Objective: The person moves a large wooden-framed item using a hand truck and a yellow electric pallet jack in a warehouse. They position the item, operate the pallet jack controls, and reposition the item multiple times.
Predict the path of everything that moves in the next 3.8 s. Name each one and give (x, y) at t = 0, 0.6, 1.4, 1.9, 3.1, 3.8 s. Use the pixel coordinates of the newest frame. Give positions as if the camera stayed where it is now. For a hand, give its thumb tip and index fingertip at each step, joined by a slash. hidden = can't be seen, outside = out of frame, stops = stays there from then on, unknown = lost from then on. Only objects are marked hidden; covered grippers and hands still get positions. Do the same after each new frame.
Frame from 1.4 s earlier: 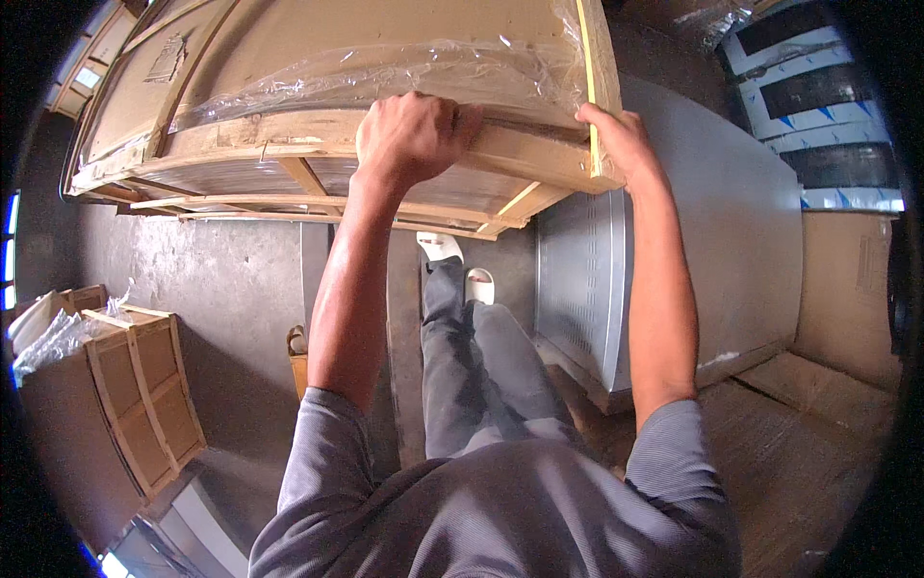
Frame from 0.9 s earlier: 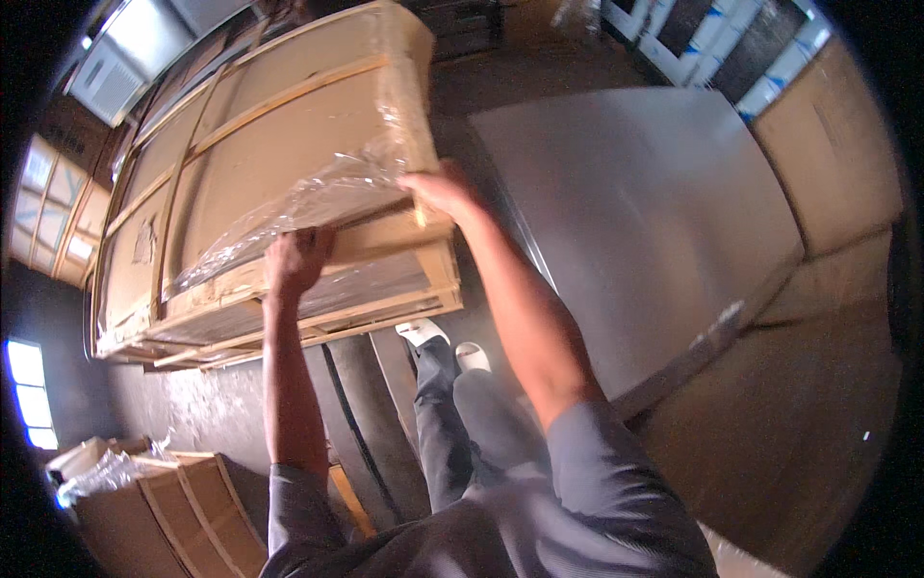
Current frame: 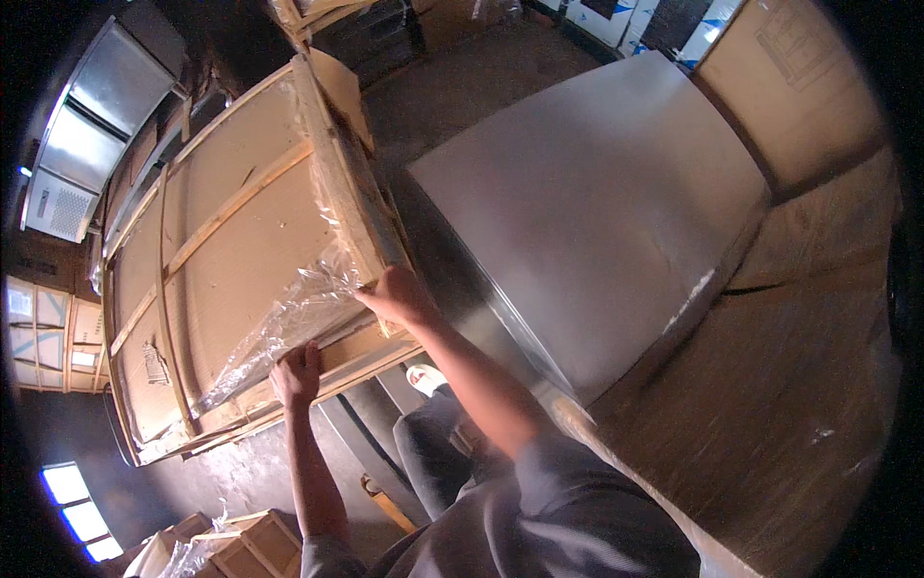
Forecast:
large wooden-framed cardboard crate: (238, 260) (213, 334) (140, 437) (133, 389) (143, 389) (146, 396)
platform hand truck with black handle: hidden (165, 447) (165, 447) (165, 447) (155, 427) (153, 425)
left hand: (312, 342)/(311, 359) (312, 512)/(309, 513) (182, 543)/(185, 542) (118, 479)/(121, 478) (125, 421)/(115, 411) (123, 421)/(113, 410)
right hand: (357, 293)/(382, 288) (366, 254)/(377, 208) (129, 435)/(136, 430) (126, 399)/(138, 386) (147, 412)/(151, 408) (147, 420)/(151, 415)

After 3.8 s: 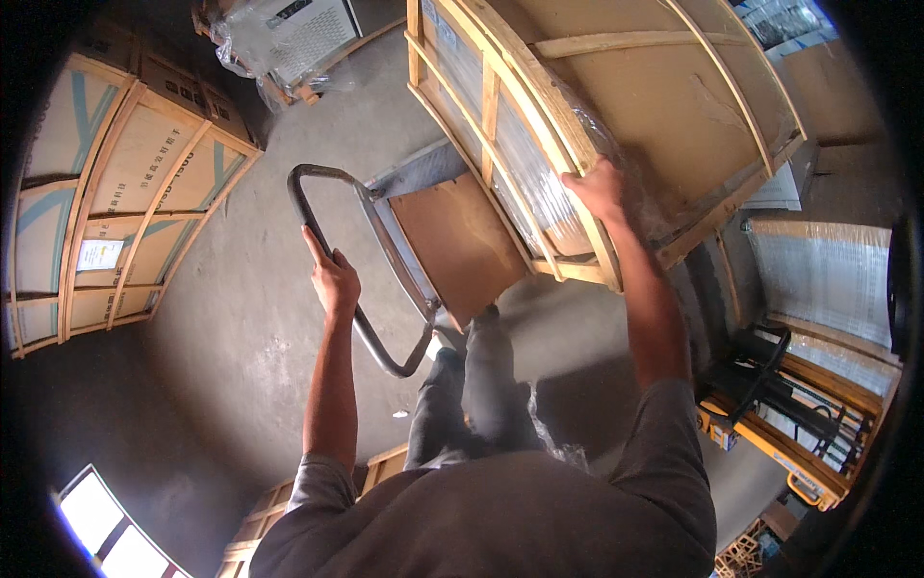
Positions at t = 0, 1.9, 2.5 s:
large wooden-framed cardboard crate: (599, 123) (578, 125) (603, 118)
left hand: (336, 253)/(301, 229) (375, 250)/(373, 261) (393, 260)/(384, 275)
right hand: (563, 178)/(585, 165) (565, 181)/(591, 164) (577, 197)/(586, 198)

